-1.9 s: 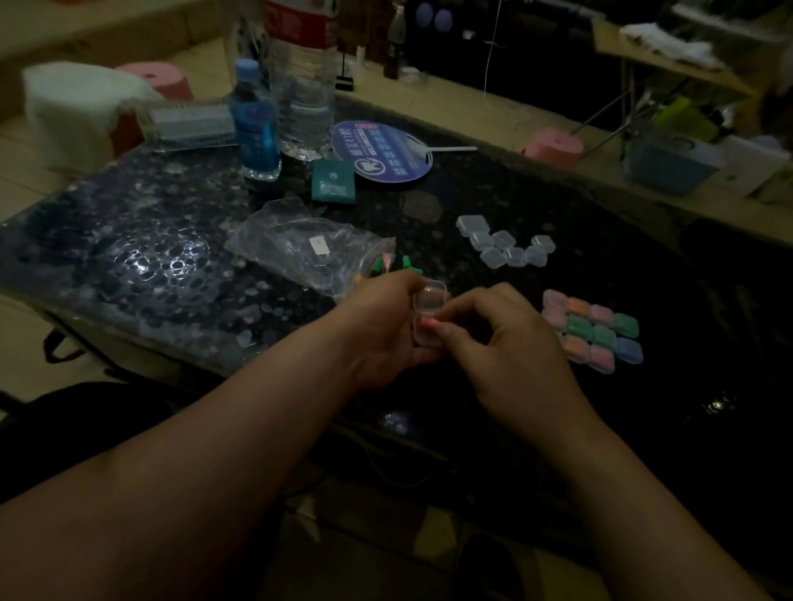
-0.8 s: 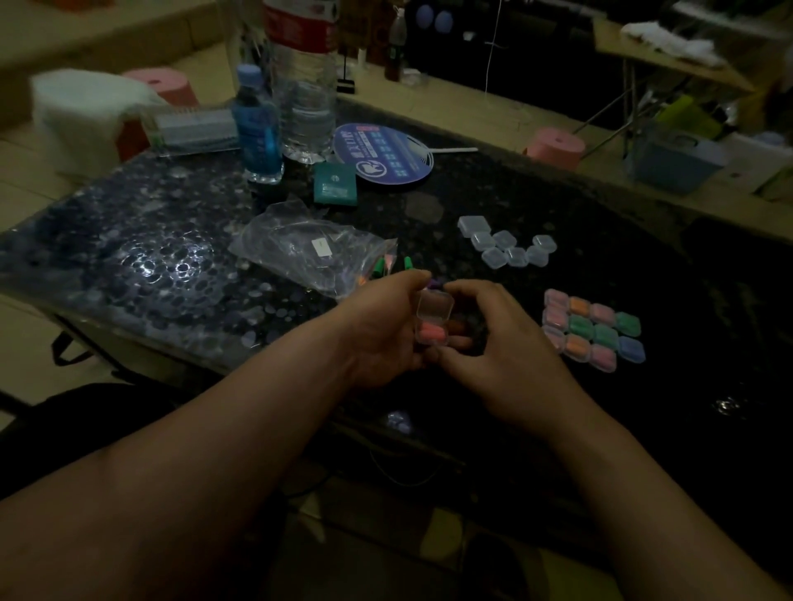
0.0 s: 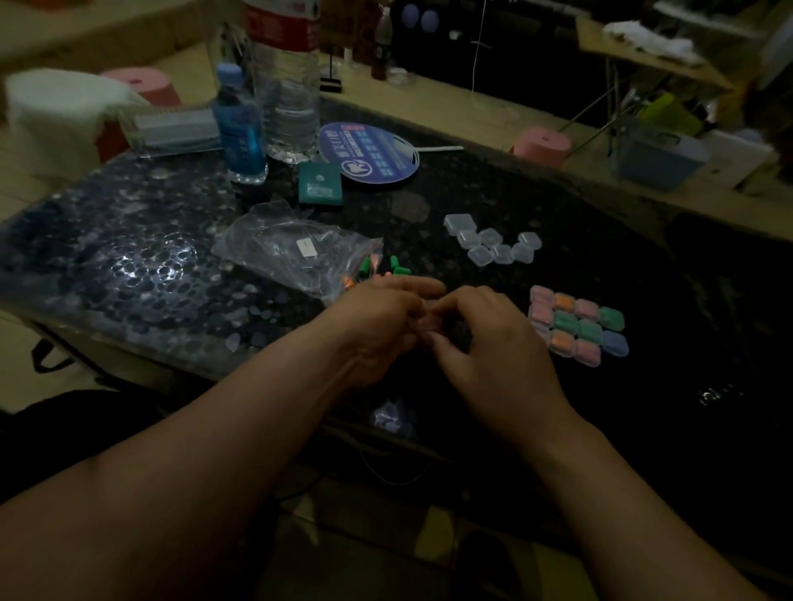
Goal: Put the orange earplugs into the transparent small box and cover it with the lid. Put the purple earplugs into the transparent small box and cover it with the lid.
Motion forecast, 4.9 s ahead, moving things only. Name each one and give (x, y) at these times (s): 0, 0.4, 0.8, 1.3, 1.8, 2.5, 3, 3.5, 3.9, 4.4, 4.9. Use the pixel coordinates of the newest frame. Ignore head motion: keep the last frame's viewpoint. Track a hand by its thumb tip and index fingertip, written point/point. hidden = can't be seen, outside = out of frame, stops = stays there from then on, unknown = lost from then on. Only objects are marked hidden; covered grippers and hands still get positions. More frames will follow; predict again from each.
small clear box with pink earplugs: (428, 322) (456, 319) (509, 333) (644, 365) (615, 363) stops
small clear hinged box: (480, 255) (480, 255) (480, 255) (480, 255) (480, 255) (480, 255) (480, 255) (472, 262) (464, 269) (458, 331) (446, 330)
pink foam earplug: (428, 323) (467, 327) (509, 332) (569, 350) (615, 363) stops
left hand: (422, 316)/(445, 296) (449, 318)/(468, 292) (517, 315)/(537, 320) (509, 289)/(517, 295) (501, 279)/(509, 292) (393, 239)/(410, 257) (379, 222)/(394, 240) (394, 247)/(408, 254) (415, 270)/(429, 280) (456, 337)/(452, 334) (450, 337)/(436, 328)
right hand: (426, 335)/(435, 321) (450, 327)/(462, 324) (502, 331)/(518, 340) (641, 357)/(658, 377) (606, 365)/(629, 375) (510, 320)/(508, 327) (483, 273)/(493, 245) (463, 278)/(467, 267) (457, 274)/(460, 265) (455, 339)/(453, 303) (456, 315)/(446, 315)

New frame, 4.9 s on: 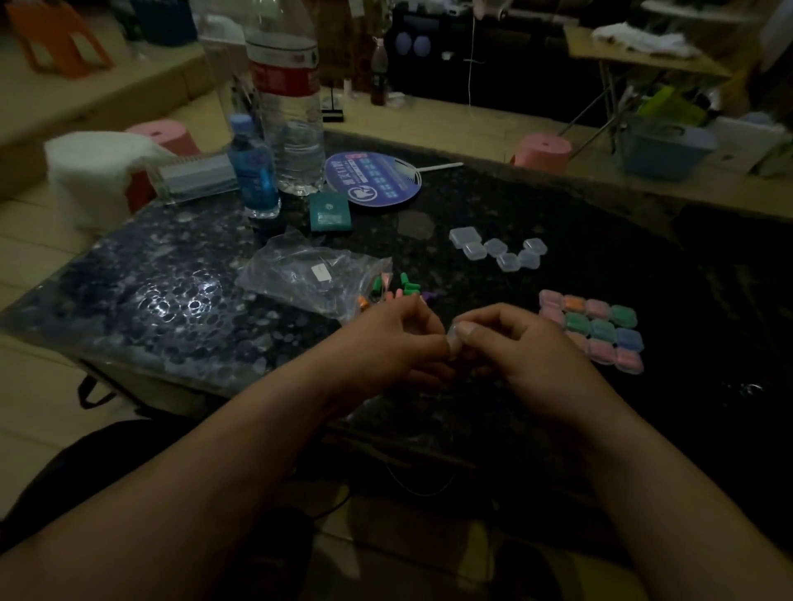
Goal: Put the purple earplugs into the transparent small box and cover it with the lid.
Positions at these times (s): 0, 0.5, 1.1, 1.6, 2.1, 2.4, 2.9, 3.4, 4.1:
small clear hinged box: (455, 340) (461, 363) (461, 373) (462, 343) (409, 314) (326, 295) (366, 337) (342, 322) (380, 330)
left hand: (457, 346)/(444, 339) (463, 376)/(471, 353) (458, 380)/(478, 359) (442, 352)/(459, 326) (415, 288)/(437, 314) (313, 266)/(357, 283) (359, 306)/(390, 323) (331, 294)/(368, 305) (364, 302)/(402, 317)
right hand: (462, 325)/(453, 326) (457, 355)/(450, 370) (458, 354)/(457, 381) (484, 331)/(466, 345) (443, 276)/(431, 286) (482, 281)/(473, 292) (466, 363)/(453, 349) (420, 340)/(430, 335) (412, 306)/(416, 307)

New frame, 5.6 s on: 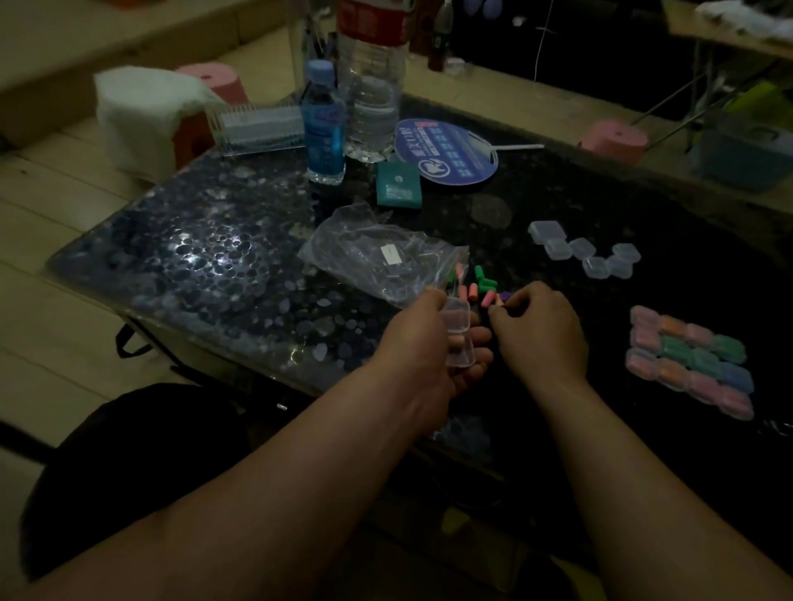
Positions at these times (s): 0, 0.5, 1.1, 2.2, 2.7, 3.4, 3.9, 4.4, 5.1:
small clear hinged box: (457, 332) (460, 335) (467, 330) (500, 339) (510, 342) (510, 348) (528, 350) (685, 362) (647, 394)
pale orange foam earplug: (498, 301) (502, 300) (521, 314) (500, 361) (499, 361) hidden hidden hidden hidden
pale orange foam earplug: (456, 341) (458, 342) (465, 338) (490, 346) (499, 351) hidden hidden hidden hidden
left hand: (440, 294)/(480, 321) (449, 299)/(483, 318) (460, 299)/(488, 314) (499, 303)/(519, 321) (504, 300)/(533, 319) (517, 344)/(549, 342) (522, 344)/(540, 319) (589, 320)/(604, 323) (567, 298)/(587, 306)
right hand: (496, 303)/(510, 310) (500, 303)/(508, 301) (522, 315)/(527, 305) (515, 370)/(512, 355) (509, 383)/(522, 307) (519, 368)/(522, 348) (525, 359)/(534, 350) (675, 364)/(697, 381) (654, 368)/(683, 394)

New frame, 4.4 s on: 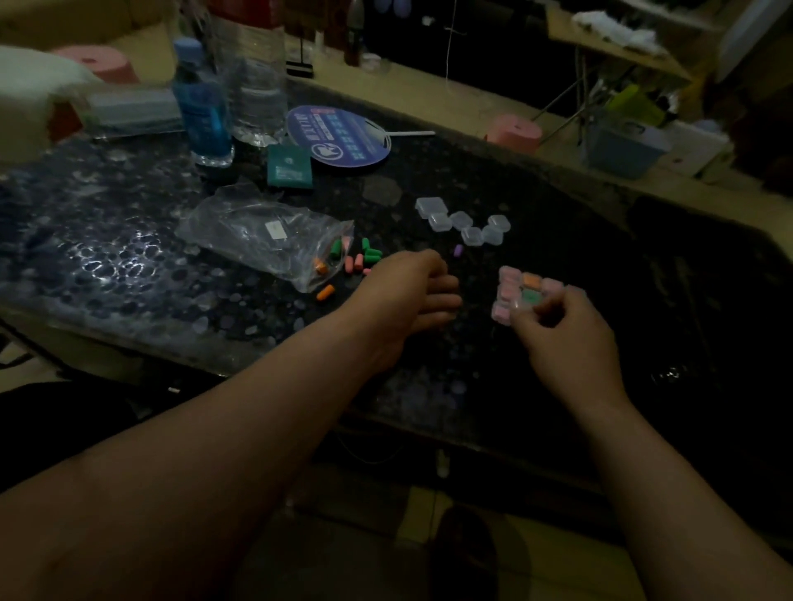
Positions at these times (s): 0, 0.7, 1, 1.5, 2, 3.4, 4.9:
small clear hinged box: (522, 301) (502, 334) stops
small clear hinged box: (498, 223) (498, 223) (498, 223) (498, 223) hidden (425, 321) (418, 337)
left hand: (440, 270)/(454, 273) (419, 252)/(437, 259) (401, 216)/(429, 219) (388, 199)/(426, 216) (396, 208)/(425, 227) (438, 327)/(443, 309) (429, 334)/(432, 353)
right hand: (515, 305)/(532, 317) (505, 312)/(528, 331) (506, 279)/(508, 276) (507, 222)/(508, 203) (500, 209)/(497, 217) (433, 310)/(428, 315) (426, 302)/(417, 310)

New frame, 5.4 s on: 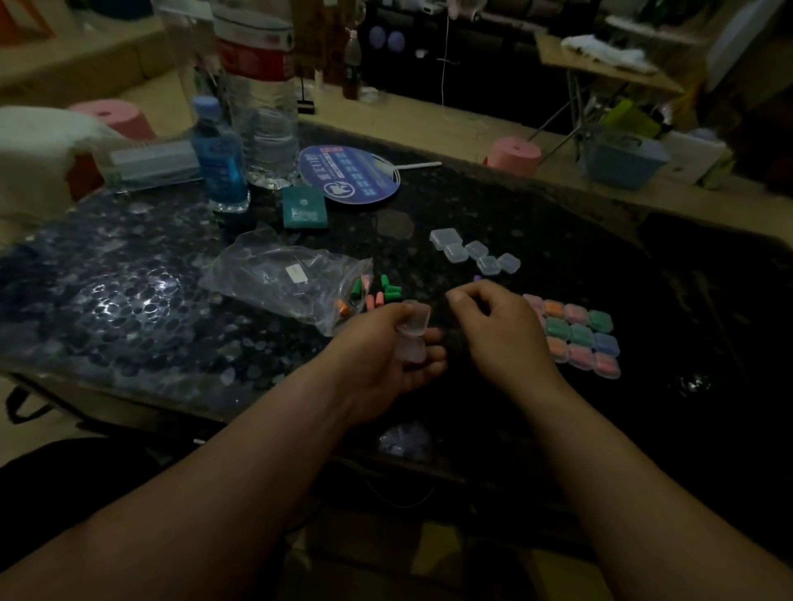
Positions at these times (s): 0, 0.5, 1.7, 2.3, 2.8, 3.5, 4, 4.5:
small clear hinged box: (411, 332) (396, 309) (410, 335) (361, 298) (380, 310) (419, 330) stops
purple foam earplug: (477, 279) hidden hidden (363, 310) (380, 318) (415, 336) (413, 339) (421, 331)
purple foam earplug: (433, 364) (433, 364) (433, 364) (433, 364) (432, 359) (423, 347) (416, 353) (419, 345)
left hand: (422, 313)/(435, 317) (381, 279)/(412, 295) (402, 298)/(437, 321) (344, 271)/(386, 292) (364, 273)/(403, 301) (416, 287)/(449, 319) (417, 287)/(449, 322) (409, 279)/(438, 317)
right hand: (455, 293)/(449, 307) (477, 280)/(497, 271) (408, 342)/(410, 341) (456, 350)/(461, 348) (432, 357)/(444, 354) (428, 347)/(427, 343) (424, 349)/(416, 343) (424, 357)/(448, 283)

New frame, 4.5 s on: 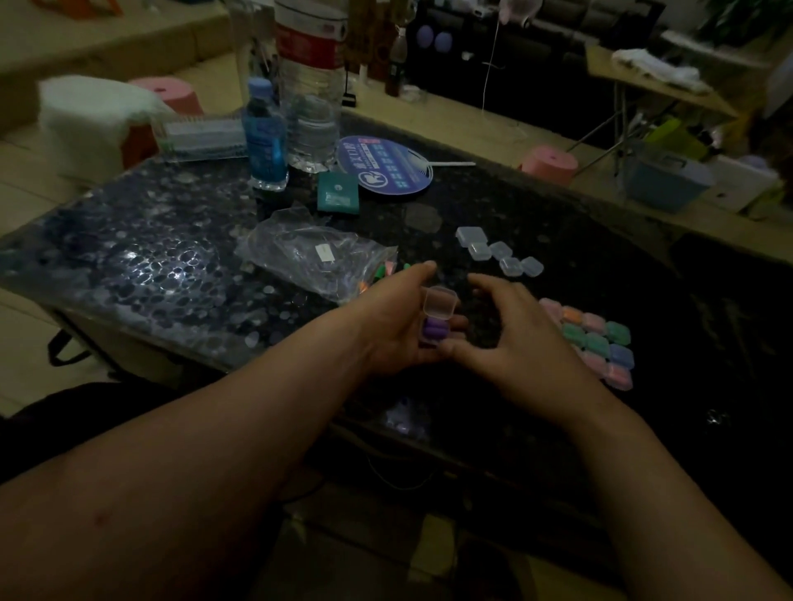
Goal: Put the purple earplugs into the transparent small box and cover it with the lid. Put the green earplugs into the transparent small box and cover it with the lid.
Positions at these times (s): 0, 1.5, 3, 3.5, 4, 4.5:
small clear hinged box: (437, 316) (449, 317) (570, 376) hidden hidden hidden
small clear hinged box: (480, 250) (480, 250) (480, 250) (480, 250) (475, 258) (471, 265)
purple foam earplug: (437, 323) (449, 315) (570, 373) hidden hidden hidden
purple foam earplug: (435, 332) (450, 321) (570, 380) hidden hidden hidden
left hand: (432, 267)/(456, 309) (443, 320)/(462, 290) (461, 280)/(475, 282) (405, 236)/(410, 265) (405, 237)/(412, 251) (414, 251)/(422, 265)
right hand: (439, 342)/(470, 275) (443, 323)/(459, 322) (584, 351)/(589, 370) (502, 289)/(497, 287) (469, 237)/(503, 222) (469, 265)/(490, 262)

